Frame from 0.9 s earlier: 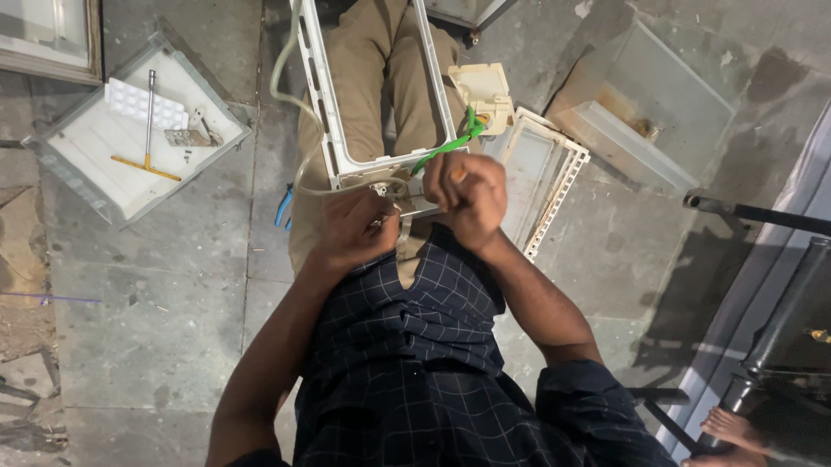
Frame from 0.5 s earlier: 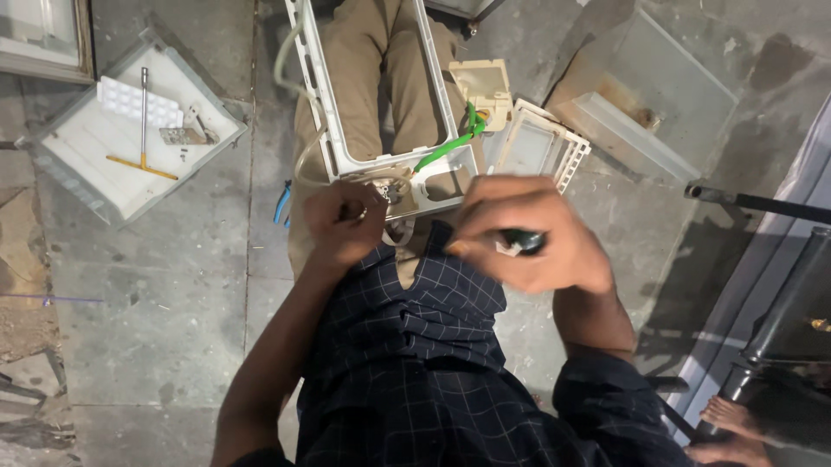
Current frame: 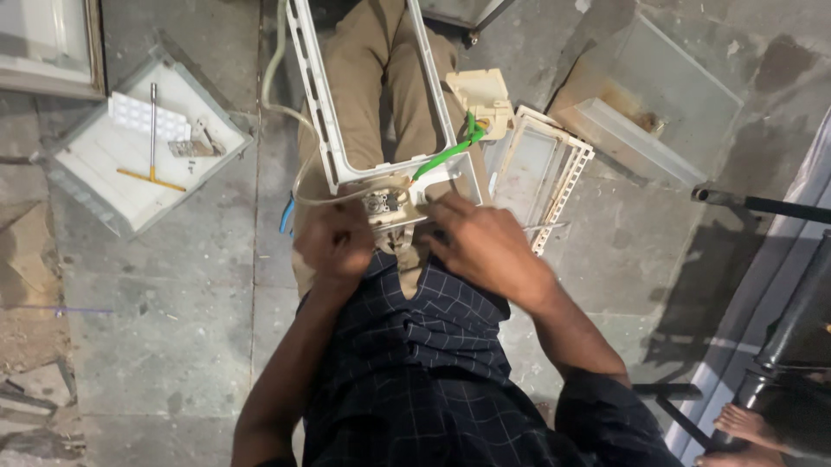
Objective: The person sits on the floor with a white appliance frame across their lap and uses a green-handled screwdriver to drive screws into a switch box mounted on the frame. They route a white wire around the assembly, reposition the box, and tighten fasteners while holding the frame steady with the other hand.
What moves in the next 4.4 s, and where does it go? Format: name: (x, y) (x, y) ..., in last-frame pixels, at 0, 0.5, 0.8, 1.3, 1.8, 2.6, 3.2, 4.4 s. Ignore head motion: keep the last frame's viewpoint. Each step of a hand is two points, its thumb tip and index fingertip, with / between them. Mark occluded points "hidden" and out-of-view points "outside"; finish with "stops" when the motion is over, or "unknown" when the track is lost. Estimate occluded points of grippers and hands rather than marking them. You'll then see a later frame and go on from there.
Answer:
white plastic appliance frame with switch box: (382, 114) (370, 120) (394, 134) (398, 132) (373, 107) stops
green-handled screwdriver: (532, 227) (500, 230) (461, 254) (497, 247) (490, 241) (488, 247) (485, 241) hidden
white power cord: (270, 104) (301, 96) (510, 333) (402, 372) (296, 289) (355, 270) (359, 264) (376, 252)
left hand: (354, 193)/(351, 218) (337, 155)/(324, 184) (370, 164)/(348, 163) (374, 175)/(342, 167) (347, 106)/(335, 108) stops
right hand: (428, 238)/(422, 200) (433, 242)/(420, 224) (428, 248)/(431, 231) (415, 246)/(418, 211) (405, 225)/(406, 179) (397, 228)/(405, 181) (397, 230)/(403, 177) (413, 220)/(408, 177)

